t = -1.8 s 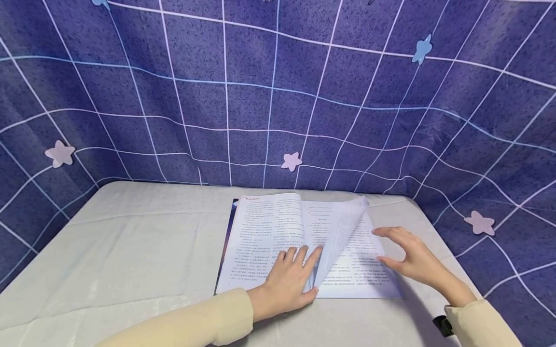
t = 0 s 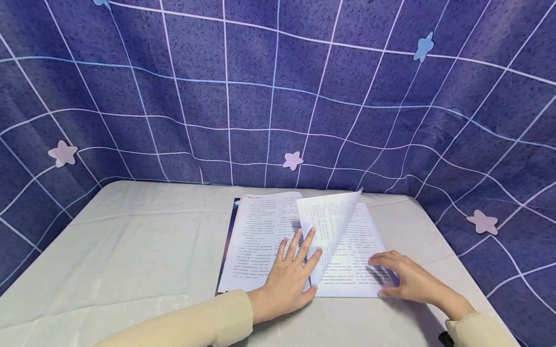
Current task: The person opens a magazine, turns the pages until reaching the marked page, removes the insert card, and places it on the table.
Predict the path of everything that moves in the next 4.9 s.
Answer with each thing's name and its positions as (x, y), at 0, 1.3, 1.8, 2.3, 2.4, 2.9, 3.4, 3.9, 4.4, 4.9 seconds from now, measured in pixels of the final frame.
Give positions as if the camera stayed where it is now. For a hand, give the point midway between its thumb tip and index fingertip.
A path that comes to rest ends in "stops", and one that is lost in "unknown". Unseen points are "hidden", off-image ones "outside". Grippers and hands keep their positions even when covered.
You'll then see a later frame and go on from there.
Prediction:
right hand: (369, 279) (372, 284) (375, 279) (378, 276) (378, 276) (378, 275) (378, 273) (378, 269) (376, 265) (375, 261)

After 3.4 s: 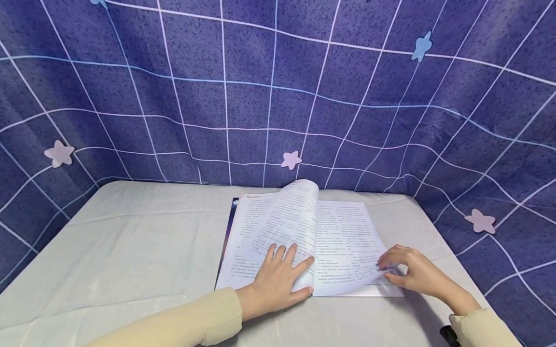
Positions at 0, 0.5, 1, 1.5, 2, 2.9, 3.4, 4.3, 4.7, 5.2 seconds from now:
left hand: (308, 272) (304, 273) (304, 275) (306, 276) (308, 278) (312, 279) (311, 276) (313, 271) (315, 267) (316, 264)
right hand: (376, 272) (376, 269) (375, 265) (374, 260) (370, 255) (366, 251) (367, 251) (373, 234) (369, 239) (364, 251)

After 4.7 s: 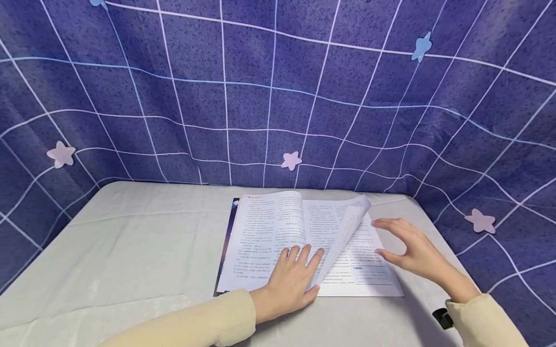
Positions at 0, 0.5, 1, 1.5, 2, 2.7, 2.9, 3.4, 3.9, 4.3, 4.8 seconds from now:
right hand: (369, 239) (364, 251) (362, 266) (363, 277) (365, 283) (367, 282) (369, 280) (370, 280) stops

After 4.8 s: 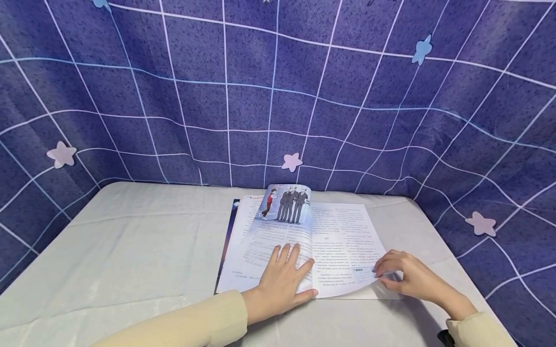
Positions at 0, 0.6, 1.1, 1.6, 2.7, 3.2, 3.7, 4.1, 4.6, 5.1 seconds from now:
left hand: (309, 275) (307, 275) (308, 277) (309, 278) (311, 278) (311, 275) (312, 273) (314, 272) (316, 268) (318, 268)
right hand: (373, 280) (372, 273) (370, 269) (369, 265) (366, 260) (365, 251) (367, 238) (372, 233) (371, 236) (365, 242)

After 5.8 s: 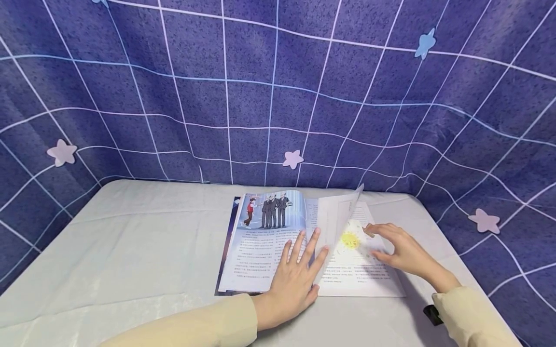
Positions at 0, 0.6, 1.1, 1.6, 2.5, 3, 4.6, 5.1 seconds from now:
left hand: (317, 268) (317, 271) (314, 270) (312, 271) (307, 272) stops
right hand: (363, 241) (362, 239) (360, 237) (357, 231) (350, 228) stops

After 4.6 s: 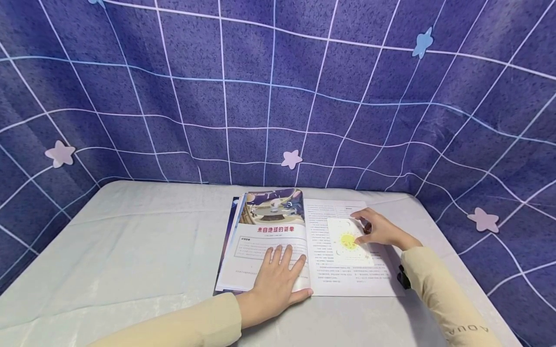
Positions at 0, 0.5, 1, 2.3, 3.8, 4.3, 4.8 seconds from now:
white card with yellow sun: (349, 241) (350, 242) (352, 241) (355, 240) (373, 235) (389, 240) (409, 245)
right hand: (348, 229) (348, 229) (350, 229) (355, 225) (377, 221) (393, 226) (412, 231)

